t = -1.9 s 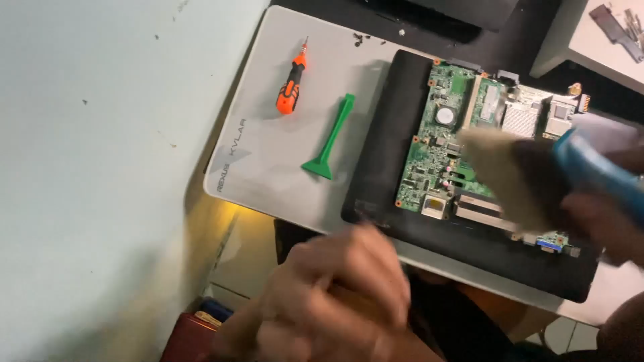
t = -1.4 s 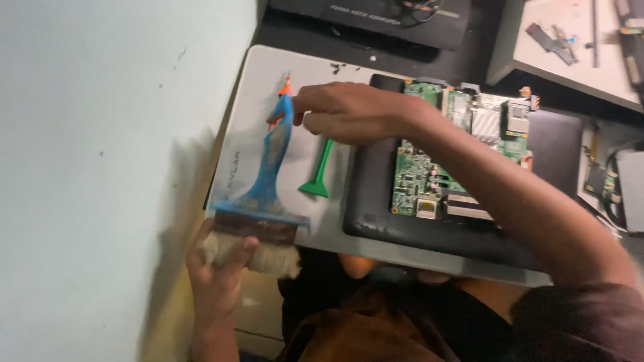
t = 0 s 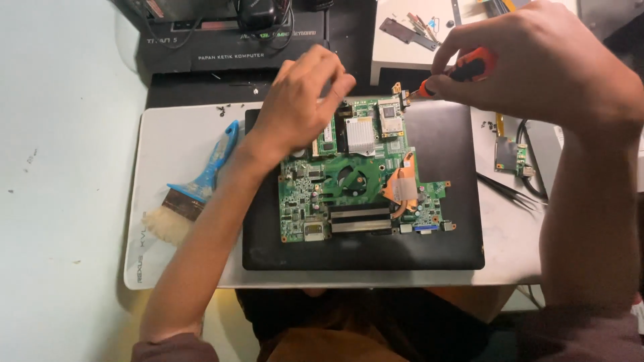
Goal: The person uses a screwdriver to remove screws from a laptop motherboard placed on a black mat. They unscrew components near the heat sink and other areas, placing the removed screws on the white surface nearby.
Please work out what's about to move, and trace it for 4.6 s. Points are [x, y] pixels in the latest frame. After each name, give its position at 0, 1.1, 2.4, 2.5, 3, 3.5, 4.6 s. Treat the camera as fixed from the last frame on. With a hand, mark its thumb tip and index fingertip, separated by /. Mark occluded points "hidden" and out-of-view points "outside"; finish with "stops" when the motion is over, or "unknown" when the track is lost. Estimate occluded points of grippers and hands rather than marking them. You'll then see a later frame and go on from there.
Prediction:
orange and black screwdriver: [458, 73] [390, 80] [379, 103] [379, 101] [377, 96] [378, 97] [353, 95]
left hand: [350, 78]/[336, 88] [364, 146]/[375, 123] [364, 151]/[366, 124] [364, 150]/[365, 125] [364, 148]/[374, 128] [365, 149]/[377, 128] [363, 153]/[364, 109]
right hand: [434, 85]/[448, 81] [399, 100]/[405, 94] [392, 113]/[413, 129] [395, 109]/[415, 128] [393, 96]/[414, 115] [395, 98]/[409, 112] [377, 102]/[413, 114]

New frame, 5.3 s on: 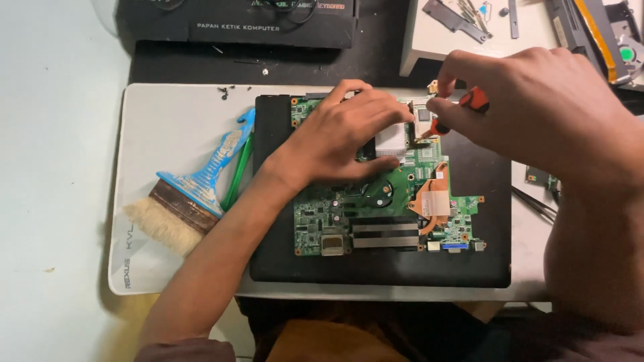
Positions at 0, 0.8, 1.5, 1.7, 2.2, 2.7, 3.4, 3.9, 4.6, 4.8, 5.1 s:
orange and black screwdriver: [458, 111] [453, 130] [440, 121] [440, 125] [440, 134] [439, 143] hidden hidden hidden hidden hidden
left hand: [406, 166]/[409, 124] [399, 161]/[411, 145] [403, 161]/[408, 146] [402, 154]/[414, 141] [401, 154]/[404, 144] [400, 160]/[404, 141] [398, 159]/[408, 139] [397, 156]/[404, 137] [400, 157]/[401, 132] [401, 159]/[407, 132] [397, 162]/[413, 129]
right hand: [442, 104]/[452, 98] [458, 123]/[494, 145] [441, 121]/[457, 134] [425, 108]/[467, 125] [419, 138]/[451, 132] [410, 130]/[432, 128] [424, 129]/[462, 137] [424, 126]/[459, 131] [424, 123]/[467, 120] [424, 136]/[463, 138] [470, 128]/[482, 132]

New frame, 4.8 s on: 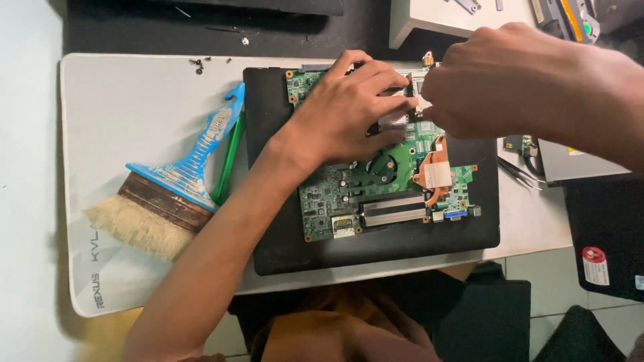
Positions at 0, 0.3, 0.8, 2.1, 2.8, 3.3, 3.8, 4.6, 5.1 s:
left hand: [404, 135]/[410, 107] [397, 139]/[415, 103] [399, 134]/[408, 108] [412, 135]/[414, 102] [401, 137]/[403, 84] stops
right hand: [431, 110]/[466, 110] [471, 100]/[484, 104] [460, 86]/[463, 138] [440, 111]/[490, 120] [427, 102]/[461, 120] [465, 107]/[461, 106] [445, 132]/[477, 105] [456, 125]/[446, 109] [468, 119]/[459, 112]

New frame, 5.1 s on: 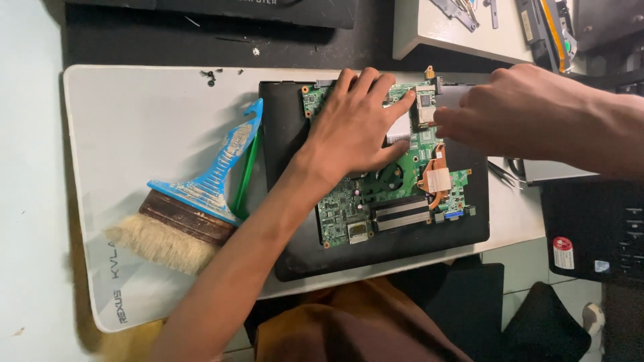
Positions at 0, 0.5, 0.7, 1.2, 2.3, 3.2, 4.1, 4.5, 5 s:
orange and black screwdriver: hidden hidden [442, 117] [449, 127] [447, 119] [479, 115] [485, 98] [474, 99] [481, 98]
left hand: [411, 146]/[411, 91] [408, 143]/[409, 93] [409, 143]/[409, 91] [410, 146]/[409, 93] [408, 144]/[409, 92] [416, 140]/[418, 93] [416, 145]/[418, 110] [413, 146]/[433, 104] [422, 147]/[432, 104]
right hand: [467, 129]/[459, 122] [466, 109]/[448, 106] [447, 110]/[470, 115] [440, 135]/[455, 141] [480, 102]/[438, 107] [454, 126]/[479, 104] [451, 104]/[486, 92] [464, 118]/[468, 85] [473, 88]/[488, 97]

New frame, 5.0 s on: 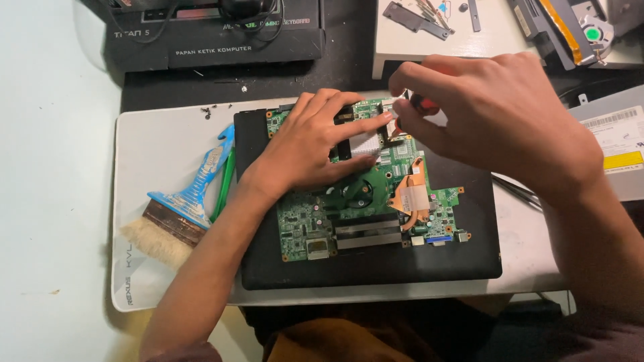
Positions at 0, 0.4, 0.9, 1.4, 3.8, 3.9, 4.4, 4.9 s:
orange and black screwdriver: [419, 105] [410, 104] [409, 110] [428, 88] [566, 23] [517, 60] [426, 96] [391, 120]
small wireless card: [392, 122] [392, 122] [392, 122] [392, 122] [392, 122] [392, 122] [392, 115] [415, 89]
left hand: [375, 160]/[390, 117] [375, 161]/[389, 121] [375, 160]/[390, 124] [366, 135]/[368, 127] [347, 97]/[350, 91] [339, 102]/[344, 97] [335, 111]/[337, 99] [334, 116]/[339, 100]
right hand: [405, 95]/[428, 102] [396, 121]/[422, 101] [406, 131]/[408, 98] [398, 94]/[430, 72] [501, 56]/[568, 56] [464, 83]/[514, 63] [387, 118]/[420, 92] [373, 132]/[401, 102]

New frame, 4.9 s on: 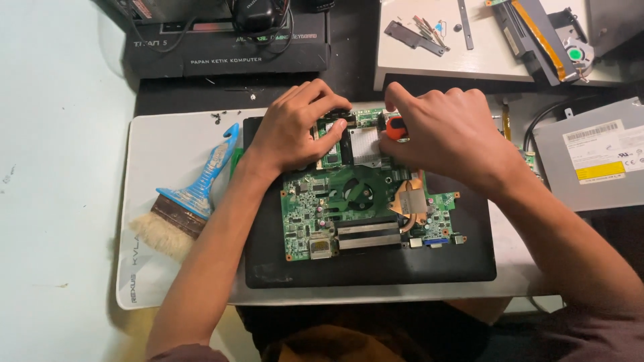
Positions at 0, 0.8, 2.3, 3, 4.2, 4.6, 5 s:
orange and black screwdriver: [396, 128] [481, 55] [385, 87] [382, 96] [355, 101] [369, 100] [357, 105]
small wireless card: [419, 99] [454, 61] [464, 52] stops
left hand: [343, 122]/[348, 108] [343, 124]/[348, 109] [332, 139]/[344, 129] [336, 139]/[346, 130] [333, 142]/[337, 126] [332, 138]/[339, 126] [334, 140]/[340, 121]
right hand: [379, 138]/[406, 111] [446, 76]/[470, 40] [366, 100]/[375, 92] [362, 111]/[375, 98] [339, 118]/[383, 107] [346, 112]/[379, 96] [334, 126]/[355, 95]

